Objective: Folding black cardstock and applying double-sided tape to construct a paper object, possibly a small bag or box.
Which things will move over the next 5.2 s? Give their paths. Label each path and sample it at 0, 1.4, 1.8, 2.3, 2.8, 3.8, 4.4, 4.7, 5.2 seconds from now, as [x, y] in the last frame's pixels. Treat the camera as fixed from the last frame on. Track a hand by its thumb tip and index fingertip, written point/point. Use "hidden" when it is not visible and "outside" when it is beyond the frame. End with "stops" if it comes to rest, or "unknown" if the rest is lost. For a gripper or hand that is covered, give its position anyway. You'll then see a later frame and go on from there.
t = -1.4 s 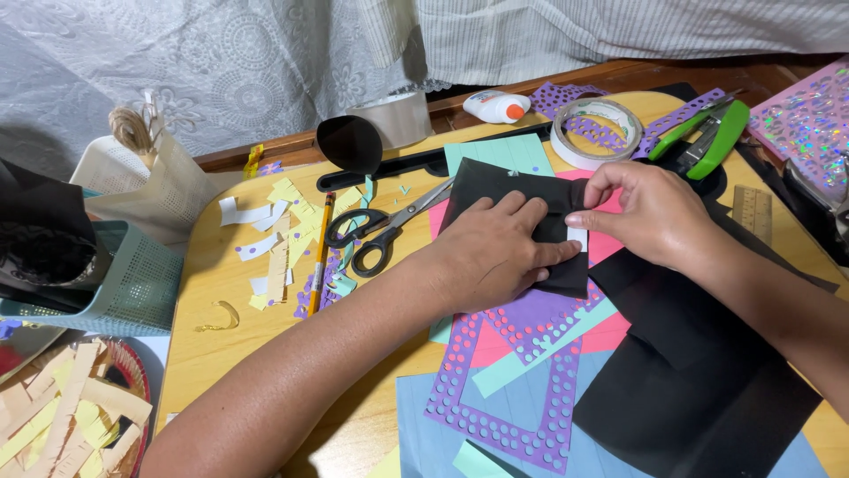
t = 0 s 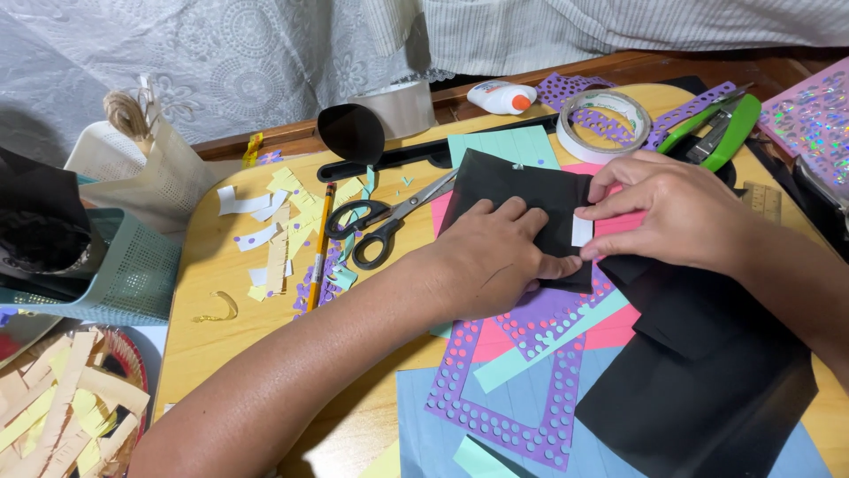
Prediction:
black paper sheet: [533, 197] [551, 233] [534, 233] [541, 209] [531, 230] [575, 224] [579, 231] [568, 251] [569, 251]
white tape backing strip: [582, 228] [588, 242] [582, 199] [595, 164] [604, 211] [613, 130] [618, 141] [615, 150] hidden
left hand: [541, 283]/[582, 266] [532, 234]/[567, 141] [582, 210]/[583, 162] [575, 158]/[565, 145] [590, 134]/[552, 143] [607, 134]/[584, 150] [608, 132]/[583, 169] [612, 140]/[584, 168] [604, 146]/[575, 184]
right hand: [589, 253]/[577, 216] [585, 193]/[585, 173] [625, 161]/[623, 124] [601, 182]/[604, 174] [583, 184]/[609, 210] [619, 169]/[627, 152] [620, 179]/[629, 164] [613, 186]/[622, 175] [609, 184]/[615, 185]

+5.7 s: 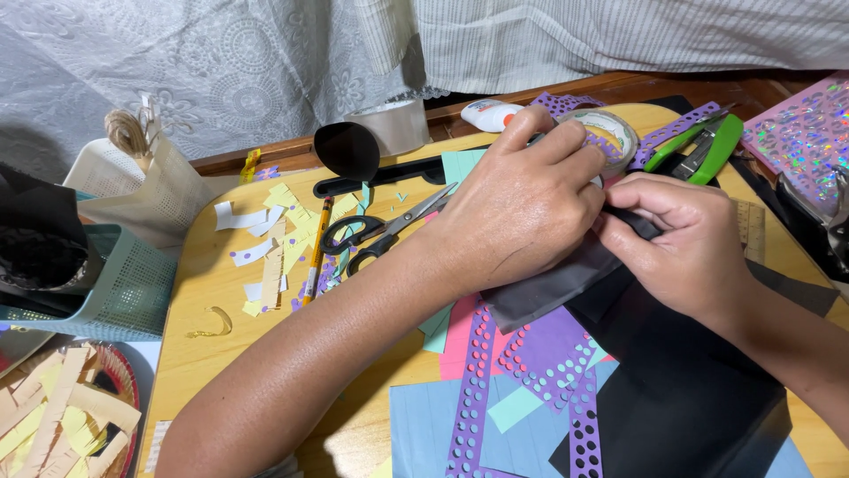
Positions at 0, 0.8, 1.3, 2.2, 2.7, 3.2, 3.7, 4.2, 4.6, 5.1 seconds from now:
black paper sheet: [560, 275] [558, 268] [555, 269] [550, 268] [549, 275] [557, 285] [545, 197] [570, 147] [567, 128] [571, 189]
white tape backing strip: hidden [599, 174] [598, 185] [598, 189] [596, 192] [554, 151] [509, 108] [387, 204] stops
left hand: [592, 182]/[565, 210] [587, 193]/[567, 195] [582, 191]/[565, 191] [574, 201]/[574, 214] [572, 207]/[573, 214] [599, 185]/[579, 200] [485, 109]/[477, 119] [348, 157]/[356, 137] [503, 131]/[491, 125] [519, 153]/[520, 154]
right hand: [597, 211]/[604, 216] [603, 205]/[612, 193] [601, 205]/[601, 195] [599, 213]/[610, 209] [597, 216]/[605, 213] [598, 214]/[601, 221] [622, 181]/[632, 161] [646, 149]/[638, 140] [649, 148]/[643, 136] [701, 129]/[591, 133]

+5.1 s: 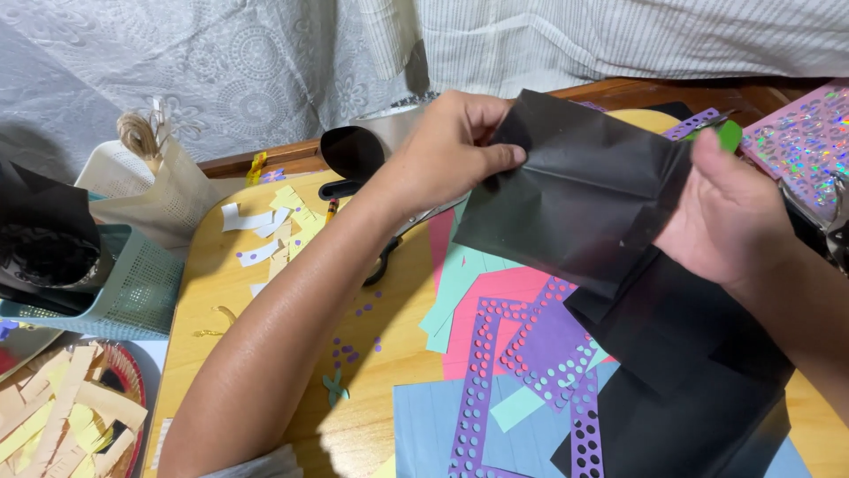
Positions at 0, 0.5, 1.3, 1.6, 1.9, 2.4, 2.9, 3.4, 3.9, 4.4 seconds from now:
black paper sheet: [573, 193] [576, 194] [597, 166] [600, 176] [596, 176] [603, 147] [593, 154] [559, 136] [583, 145] [591, 142]
left hand: [522, 157]/[523, 158] [533, 144]/[492, 150] [563, 129]/[559, 140] [564, 125]/[572, 131] [575, 151]/[577, 150] [579, 152]/[524, 173] [564, 127]/[567, 133] [534, 115]/[507, 139] [552, 137]/[494, 164] [572, 153]/[575, 157]
right hand: [701, 134]/[593, 138] [666, 161]/[600, 122] [669, 177]/[637, 128] [620, 197]/[611, 122] [632, 176]/[616, 119] [690, 152]/[658, 97] [672, 164]/[628, 111] [651, 196]/[593, 139] [658, 153]/[595, 128] [681, 146]/[637, 130]

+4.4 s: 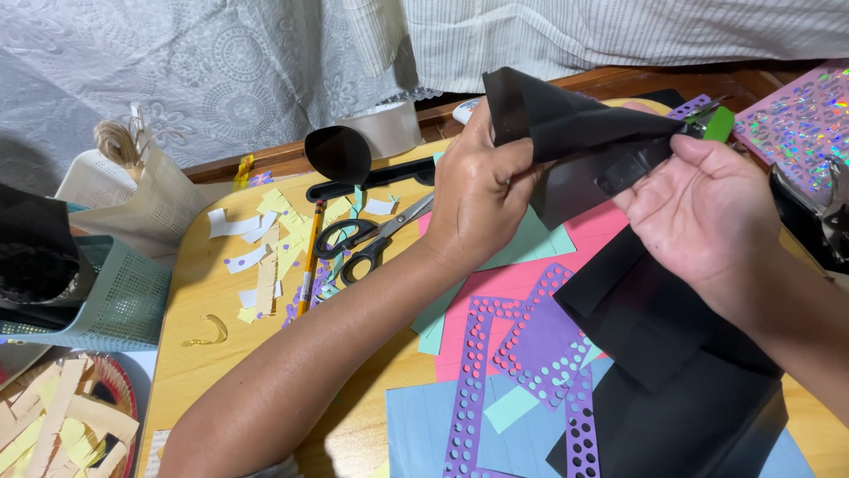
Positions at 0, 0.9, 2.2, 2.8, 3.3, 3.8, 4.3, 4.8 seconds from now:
black paper sheet: [577, 135] [589, 146] [587, 155] [588, 161] [599, 139] [593, 130] [573, 132] [568, 142]
left hand: [557, 148]/[561, 152] [491, 163]/[500, 180] [503, 139]/[501, 183] [517, 151]/[507, 186] [509, 140]/[542, 128] [542, 123]/[554, 180] [519, 170]/[489, 173] [520, 131]/[492, 101]
right hand: [670, 136]/[624, 121] [687, 131]/[644, 96] [711, 121]/[642, 101] [699, 102]/[635, 114] [718, 104]/[663, 100] [730, 99]/[671, 88] [718, 104]/[663, 95] [716, 104]/[654, 96]

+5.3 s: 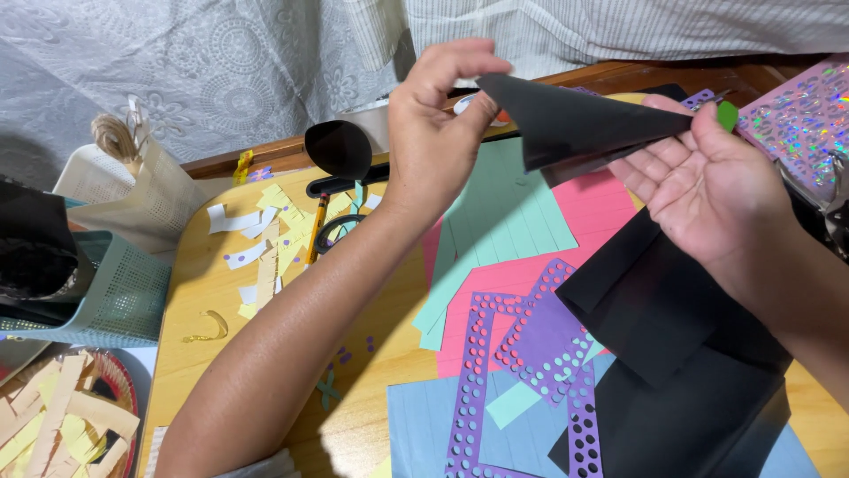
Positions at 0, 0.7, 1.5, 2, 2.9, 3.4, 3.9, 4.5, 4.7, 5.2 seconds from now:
black paper sheet: [573, 127] [573, 130] [576, 133] [561, 141] [572, 190] [566, 126] [557, 117] [538, 114] [550, 142] [561, 112]
left hand: [497, 93]/[508, 71] [537, 172]/[518, 177] [545, 178]/[544, 163] [552, 151]/[560, 136] [563, 140]/[576, 128] [563, 142]/[515, 159] [547, 127]/[553, 116] [555, 145]/[552, 149] [562, 179]/[560, 184] [575, 186]/[575, 205]
right hand: [711, 103]/[650, 98] [725, 97]/[667, 86] [738, 94]/[678, 77] [721, 102]/[663, 77] [598, 221]/[574, 186] [600, 182]/[610, 126] [643, 152]/[626, 108] [672, 120]/[670, 62] [603, 211]/[616, 104] [569, 236]/[589, 197]

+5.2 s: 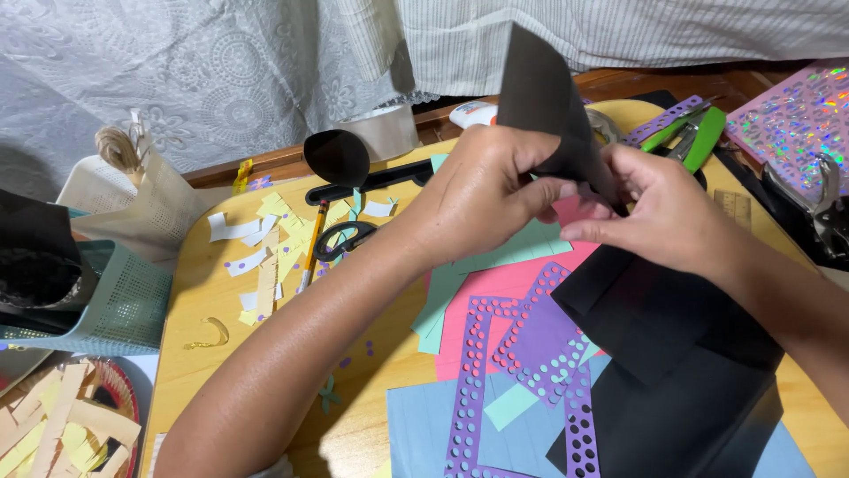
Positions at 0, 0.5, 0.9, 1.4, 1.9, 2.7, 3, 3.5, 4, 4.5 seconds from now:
black paper sheet: [554, 117] [611, 102] [692, 189] [609, 201] [625, 206] [518, 108] [520, 120] [547, 82] [558, 131] [547, 128]
left hand: [569, 187]/[569, 205] [550, 107]/[562, 104] [635, 212]/[605, 178] [552, 162]/[550, 172] [555, 169]/[558, 170] [460, 128]/[441, 120] [468, 131]/[461, 128] [474, 58]/[460, 76] [535, 130]/[533, 130] [511, 111]/[506, 121]
right hand: [565, 237]/[584, 198] [584, 209]/[605, 184] [610, 199]/[623, 178] [595, 182]/[640, 78] [598, 164]/[608, 103] [617, 162]/[631, 112] [613, 156]/[630, 127] [653, 117]/[672, 101] [608, 162]/[632, 127] [630, 142]/[640, 128]

